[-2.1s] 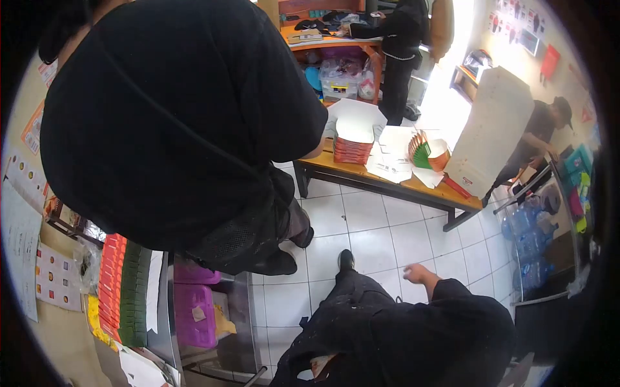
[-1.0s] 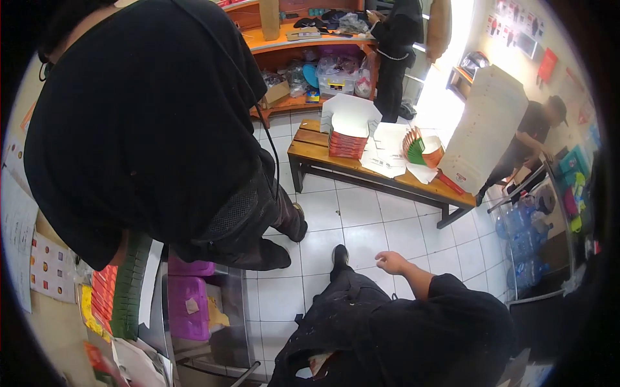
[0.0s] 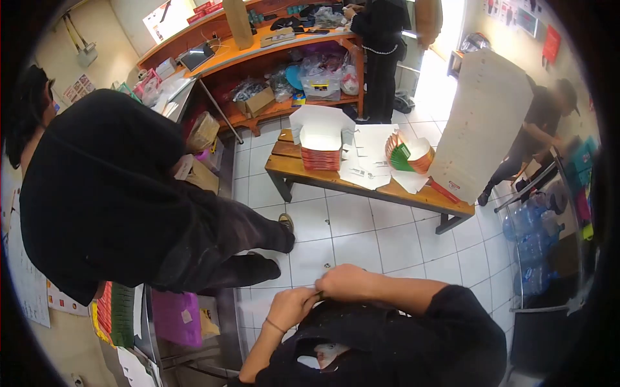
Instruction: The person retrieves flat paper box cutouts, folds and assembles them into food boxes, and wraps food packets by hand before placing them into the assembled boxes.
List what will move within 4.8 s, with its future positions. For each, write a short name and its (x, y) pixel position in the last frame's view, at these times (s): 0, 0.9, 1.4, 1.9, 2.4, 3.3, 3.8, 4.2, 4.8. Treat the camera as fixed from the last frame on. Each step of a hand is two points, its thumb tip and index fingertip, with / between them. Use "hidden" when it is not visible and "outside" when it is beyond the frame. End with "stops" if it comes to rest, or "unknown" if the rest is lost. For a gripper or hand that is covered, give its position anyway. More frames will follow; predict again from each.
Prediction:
red and green paper food box: (318, 293) (351, 199) (307, 171) (303, 157) (292, 160) (301, 166) (278, 149) (275, 144) (313, 158)
left hand: (317, 300)/(315, 297) (342, 209)/(347, 200) (299, 176)/(300, 169) (300, 172)/(298, 168) (290, 164)/(287, 162) (302, 179)/(300, 178) (281, 166)/(278, 172) (269, 157)/(268, 163) (274, 171)/(280, 169)
right hand: (328, 298)/(324, 290) (356, 217)/(347, 222) (315, 181)/(310, 183) (307, 174)/(309, 175) (294, 171)/(299, 174) (307, 171)/(305, 172) (293, 149)/(297, 144) (298, 149)/(297, 125) (311, 177)/(311, 180)

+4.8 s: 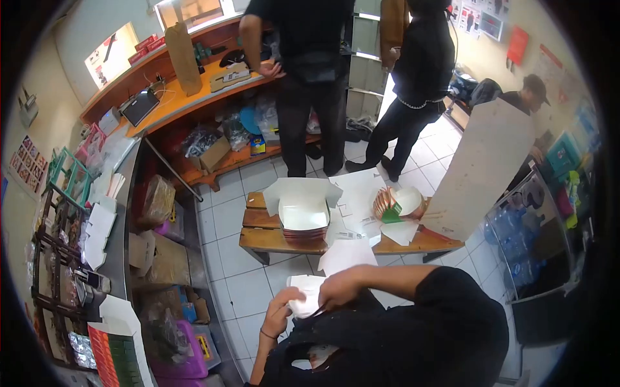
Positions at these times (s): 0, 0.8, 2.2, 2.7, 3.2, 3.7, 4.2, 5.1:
red and green paper food box: (325, 281) (319, 281) (313, 230) (295, 225) (291, 227) (303, 221) (302, 205) (300, 197)
left hand: (280, 303)/(286, 300) (304, 301)/(298, 304) (307, 226)/(313, 222) (302, 223)/(304, 220) (329, 208)/(326, 208) (306, 193)/(295, 190) (276, 232)/(262, 222) unknown
right hand: (330, 309)/(328, 307) (327, 288)/(322, 285) (336, 210)/(335, 205) (327, 209)/(328, 205) (327, 202)/(327, 200) (329, 198)/(330, 198) (341, 214)/(341, 208) (278, 364)/(277, 360)

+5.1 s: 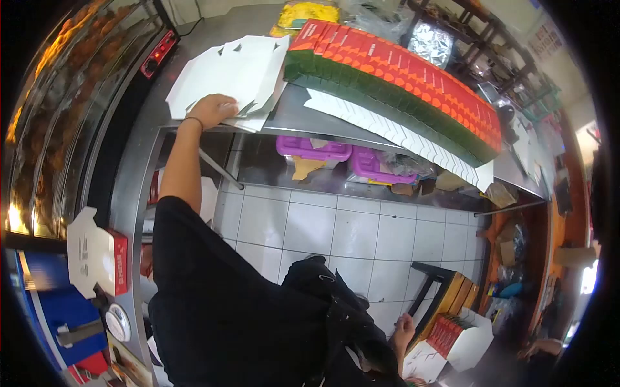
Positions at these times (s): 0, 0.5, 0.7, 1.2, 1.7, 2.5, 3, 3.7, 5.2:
red and green paper food box: (225, 77) (233, 67) (217, 30) (511, 205) (412, 290) (396, 325) (390, 318) (387, 333) (380, 275)
left hand: (235, 113)/(233, 105) (223, 75)/(220, 77) (189, 33)/(186, 34) (476, 273)/(476, 263) (405, 307)/(407, 296) (393, 323)/(399, 317) (390, 319)/(393, 315) (384, 331)/(388, 328) (374, 281)/(373, 277)
right hand: (402, 318)/(403, 315) (389, 337)/(390, 334) (403, 327)/(403, 324) (436, 339)/(463, 327) (396, 325)/(400, 323) (382, 330)/(378, 319) (379, 332)/(374, 322) (374, 341)/(370, 329) (415, 313)/(438, 295)

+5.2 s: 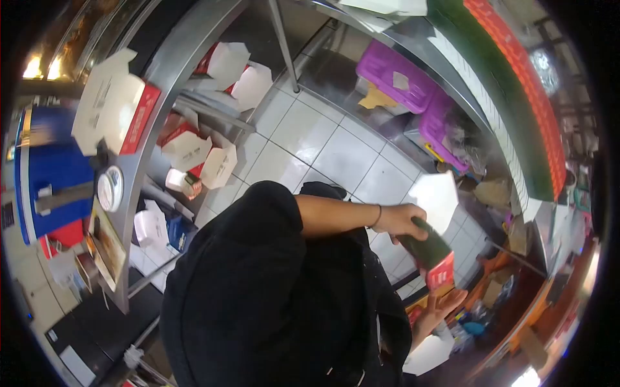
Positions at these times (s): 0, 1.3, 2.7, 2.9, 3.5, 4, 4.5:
red and green paper food box: (431, 237) (390, 353) (432, 361) (422, 358) (423, 342) (425, 342) (426, 346)
left hand: (425, 240)/(420, 236) (399, 353)/(399, 345) (435, 354)/(436, 357) (423, 364)/(421, 367) (422, 346)/(421, 347) (414, 352)/(414, 352) (407, 361)/(409, 357)
right hand: (434, 294)/(459, 288) (382, 368)/(388, 362) (417, 381)/(420, 377) (405, 371)/(407, 367) (403, 355)/(405, 353) (405, 355)/(406, 354) (408, 362)/(407, 359)

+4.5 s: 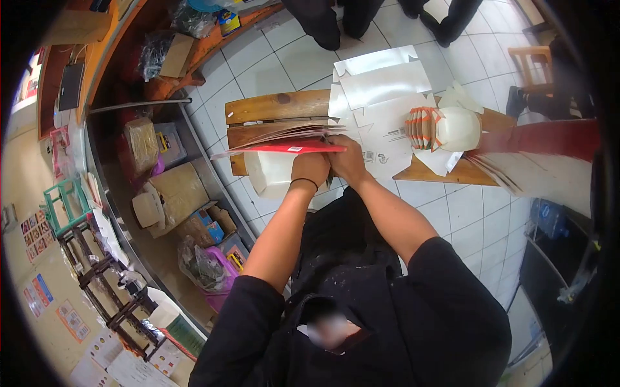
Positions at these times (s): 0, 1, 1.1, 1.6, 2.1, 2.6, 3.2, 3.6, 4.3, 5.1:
red and green paper food box: hidden outside outside outside outside (327, 347) (315, 320) (320, 325) (197, 289) (163, 272)
left hand: (327, 151)/(321, 149) (252, 378)/(251, 380) (259, 385)/outside outside (277, 384)/(275, 380) (328, 350)/(317, 347) (308, 319)/(309, 313) (316, 325)/(316, 323) (217, 285)/(222, 284) (187, 279)/(190, 274)
right hand: (326, 145)/(327, 146) (342, 219)/(341, 206) (335, 235)/(332, 225) (263, 328)/(260, 321) outside (346, 338)/(346, 332) (344, 320)/(345, 316) (330, 323)/(324, 315) (222, 301)/(222, 291) (185, 282)/(177, 273)

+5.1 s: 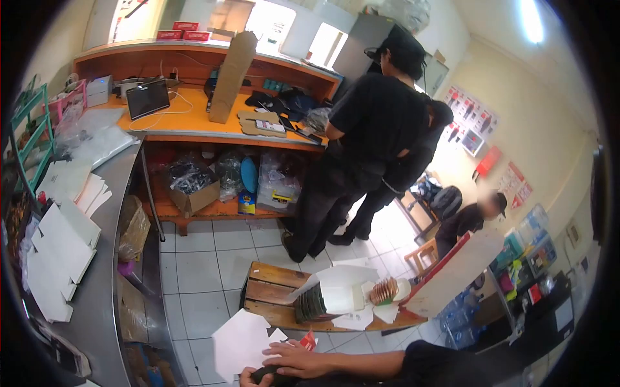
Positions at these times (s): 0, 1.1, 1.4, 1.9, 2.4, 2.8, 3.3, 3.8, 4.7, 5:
red and green paper food box: (260, 350) (339, 322) (304, 310) (244, 263) (266, 253) (247, 213) (227, 172) (236, 157) (301, 161) (299, 152)
left hand: (267, 375)/(260, 374) (304, 358)/(297, 341) (263, 339)/(269, 340) (206, 258)/(205, 267) (244, 251)/(245, 250) (236, 221)/(238, 217) (214, 190)/(210, 195) (228, 170)/(225, 175) (300, 141)/(304, 141) (285, 120)/(293, 119)
right hand: (284, 368)/(272, 357) (341, 352)/(335, 353) (309, 334)/(301, 337) (247, 314)/(228, 304) (251, 275)/(242, 278) (240, 241)/(233, 240) (241, 196)/(243, 185) (240, 174)/(241, 172) (295, 180)/(304, 175) (300, 171)/(310, 167)

